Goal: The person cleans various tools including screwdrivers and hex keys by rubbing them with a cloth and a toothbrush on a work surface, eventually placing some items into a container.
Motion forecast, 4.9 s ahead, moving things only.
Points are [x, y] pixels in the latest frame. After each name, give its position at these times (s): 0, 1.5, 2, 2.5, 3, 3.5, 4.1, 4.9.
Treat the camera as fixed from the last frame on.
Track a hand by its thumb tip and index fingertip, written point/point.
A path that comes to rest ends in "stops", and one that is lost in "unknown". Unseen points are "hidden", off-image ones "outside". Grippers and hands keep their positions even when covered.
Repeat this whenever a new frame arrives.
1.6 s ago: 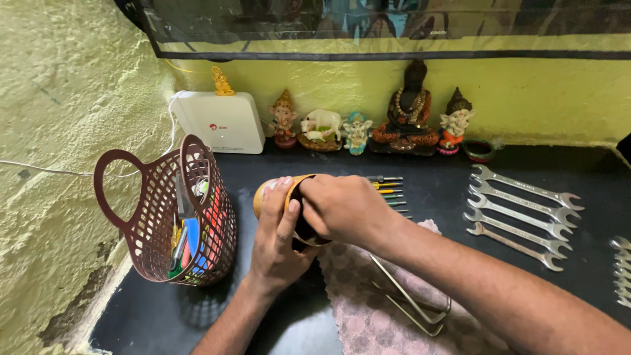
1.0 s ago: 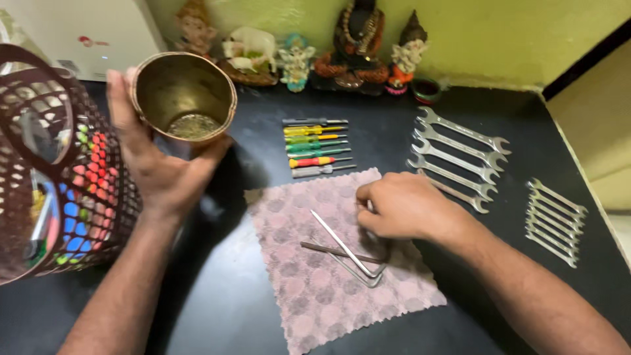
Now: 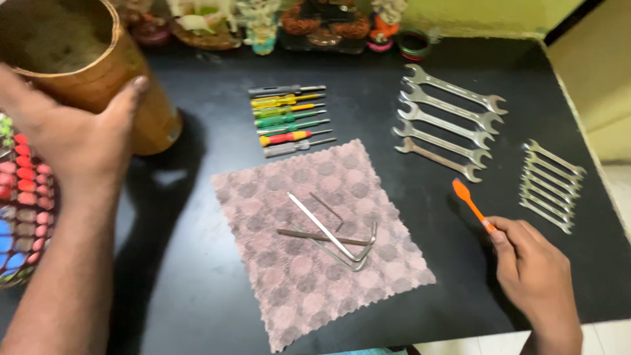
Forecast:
brown cylindrical container: [104, 71] [90, 78] stops
orange toothbrush: [486, 224] [390, 251] [326, 205] [331, 205] [332, 208] [316, 211] [353, 191] [354, 173]
long silver hex key: [323, 229] [305, 195] [296, 205] [297, 201] [297, 203] [303, 195] [299, 200] [296, 199]
left hand: [134, 103]/[24, 52] [275, 213]/[272, 207] [264, 215]/[260, 214] [266, 212]/[260, 211] [263, 215]/[259, 213] [261, 215]/[261, 212] stops
right hand: [492, 231]/[487, 223] [397, 259]/[385, 230] [350, 227]/[318, 196] [360, 235]/[330, 204] [357, 229]/[327, 199] [363, 232]/[327, 204] [383, 199]/[349, 181] [377, 187]/[350, 167]

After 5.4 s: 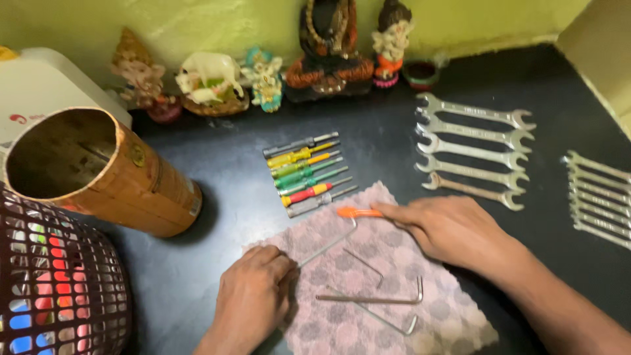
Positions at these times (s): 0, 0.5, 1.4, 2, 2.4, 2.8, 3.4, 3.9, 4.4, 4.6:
orange toothbrush: [379, 213] [365, 242] [357, 263] [384, 233] [421, 236] [447, 314] [392, 303] [419, 288] [353, 290] [367, 284]
dark brown hex key: [370, 300] [370, 300] [370, 300] [370, 300] [370, 300] [377, 290] [362, 260] stops
small thin dark hex key: [366, 263] [366, 263] [366, 263] [366, 263] [366, 263] [366, 263] [371, 260] [412, 278] [426, 276] [426, 276]
left hand: [292, 276]/[290, 273] [289, 279]/[292, 272] [280, 276]/[281, 266] [283, 281]/[283, 270] [282, 282]/[284, 266] [332, 299]/[324, 290] [317, 276]/[310, 273] [321, 280]/[315, 279] [309, 284]/[310, 280] [311, 281]/[305, 284]
right hand: [406, 226]/[370, 207] [398, 264]/[360, 237] [392, 306]/[358, 261] [418, 279]/[383, 232] [442, 261]/[422, 221] [463, 322]/[446, 303] [407, 314]/[398, 293] [435, 308]/[417, 275] [403, 338]/[369, 282] [409, 335]/[381, 277]

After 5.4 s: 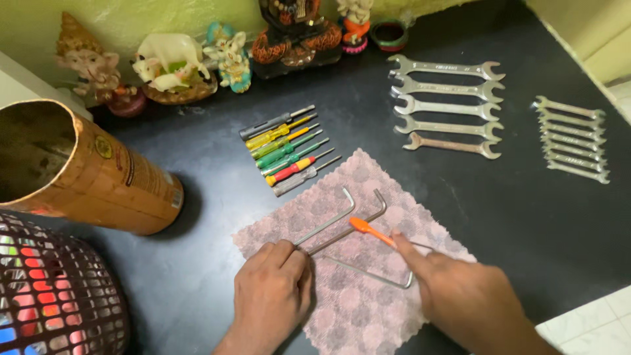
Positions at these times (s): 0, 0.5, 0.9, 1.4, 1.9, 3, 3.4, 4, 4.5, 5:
orange toothbrush: [389, 242] [393, 234] [402, 232] [396, 211] [367, 254] [377, 245] [428, 199] [434, 282] [462, 294] [393, 347]
medium silver hex key: [370, 273] [370, 273] [370, 273] [370, 273] [370, 273] [370, 273] [370, 273] [378, 268] [357, 261] [356, 266]
left hand: [307, 266]/[298, 271] [308, 265]/[298, 270] [307, 264]/[298, 269] [308, 264]/[300, 266] [308, 265]/[299, 267] [307, 264]/[300, 263] [306, 266]/[297, 265] [352, 279]/[351, 259] [332, 292]/[327, 279] [344, 316]/[334, 293]
right hand: [424, 285]/[387, 239] [440, 267]/[409, 224] [441, 266]/[406, 228] [431, 238]/[401, 204] [405, 282]/[374, 245] [423, 275]/[390, 233] [452, 228]/[426, 193] [460, 291]/[440, 265] [481, 297]/[458, 273] [429, 338]/[407, 321]

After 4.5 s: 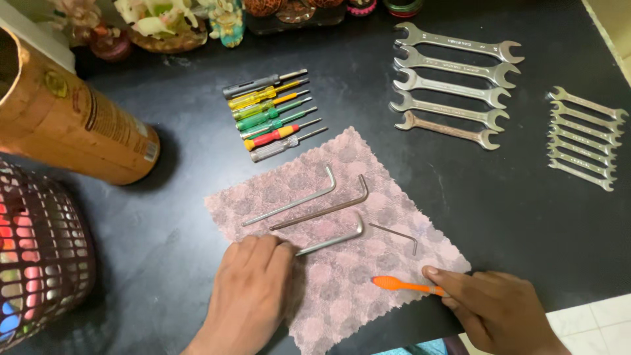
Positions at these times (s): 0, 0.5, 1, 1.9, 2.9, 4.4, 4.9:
orange toothbrush: [429, 290] [352, 332] [336, 283] [344, 277] [431, 222] [421, 217] [372, 261]
medium silver hex key: [328, 243] [328, 247] [332, 246] [330, 255] [327, 252] [330, 238] [334, 230]
left hand: [294, 270]/[291, 256] [302, 296]/[295, 272] [288, 294]/[282, 284] [285, 286]/[283, 277] [286, 296]/[287, 279] [295, 277]/[288, 284] [282, 292]/[285, 288]
right hand: [447, 296]/[429, 269] [389, 328]/[370, 309] [373, 307]/[345, 275] [400, 303]/[366, 266] [450, 250]/[439, 220] [432, 236]/[430, 218] [391, 279]/[383, 258]

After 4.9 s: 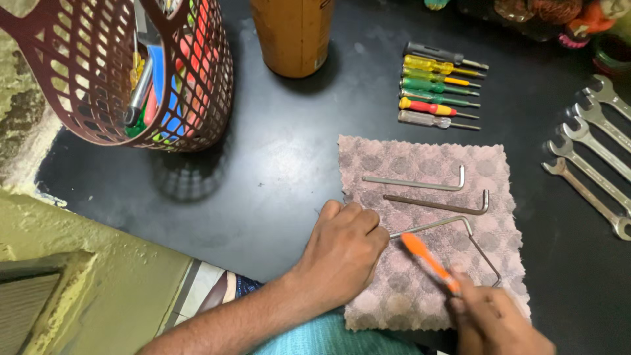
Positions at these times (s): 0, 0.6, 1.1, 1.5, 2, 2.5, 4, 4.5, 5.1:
orange toothbrush: [444, 274] [461, 266] [473, 263] [426, 278] [479, 271] [477, 269] [485, 300] [447, 296] [460, 290]
medium silver hex key: [426, 227] [417, 232] [433, 228] [438, 228] [430, 228] [430, 233] [457, 228] stops
small thin dark hex key: [486, 258] [486, 258] [486, 258] [486, 258] [486, 258] [486, 258] [445, 261] [431, 262] [430, 258]
left hand: [371, 248]/[375, 246] [370, 254]/[371, 254] [386, 252]/[380, 248] [384, 248]/[377, 243] [379, 246]/[373, 241] [379, 246]/[373, 241] [418, 276]/[423, 263] [417, 265]/[410, 262] [410, 264]/[404, 262]
right hand: [455, 300]/[458, 277] [470, 289]/[468, 257] [490, 296]/[487, 256] [454, 310]/[445, 269] [497, 308]/[496, 269] [504, 308]/[501, 269] [501, 328]/[507, 300] [472, 346]/[468, 293] [491, 340]/[479, 289]

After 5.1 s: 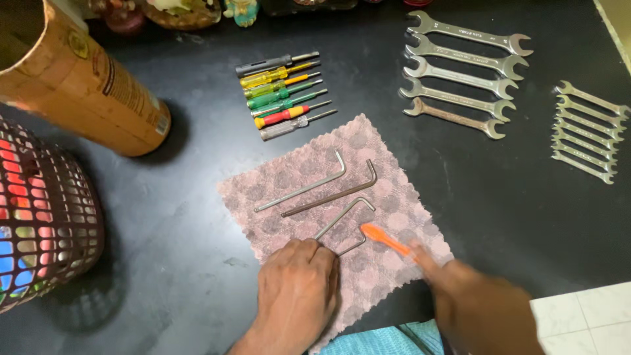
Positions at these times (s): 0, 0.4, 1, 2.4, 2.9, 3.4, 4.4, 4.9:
orange toothbrush: [404, 250] [427, 248] [451, 244] [475, 213] [475, 213] [475, 213] [475, 213] hidden
pink dotted cloth: [337, 225] [337, 225] [337, 225] [335, 231] [308, 212] [305, 199] [340, 226] [336, 239]
long silver hex key: [302, 190] [302, 190] [302, 190] [305, 191] hidden hidden [304, 204] [312, 226]
dark brown hex key: [330, 198] [330, 198] [330, 198] [324, 203] hidden hidden [328, 209] [327, 232]
small thin dark hex key: [348, 249] [356, 259] [363, 241] [286, 182] hidden hidden [287, 198] [296, 216]
left hand: [332, 265]/[326, 267] [334, 276]/[336, 264] [338, 281]/[349, 259] [268, 198]/[263, 193] [322, 259]/[287, 189] [285, 232]/[290, 208] [279, 255]/[267, 226] [265, 266]/[267, 254]
right hand: [440, 285]/[412, 245] [442, 266]/[434, 232] [458, 263]/[455, 232] [402, 274]/[396, 251] [306, 213]/[293, 174] [317, 212]/[303, 177] [424, 301]/[408, 281] [371, 215]/[351, 206]

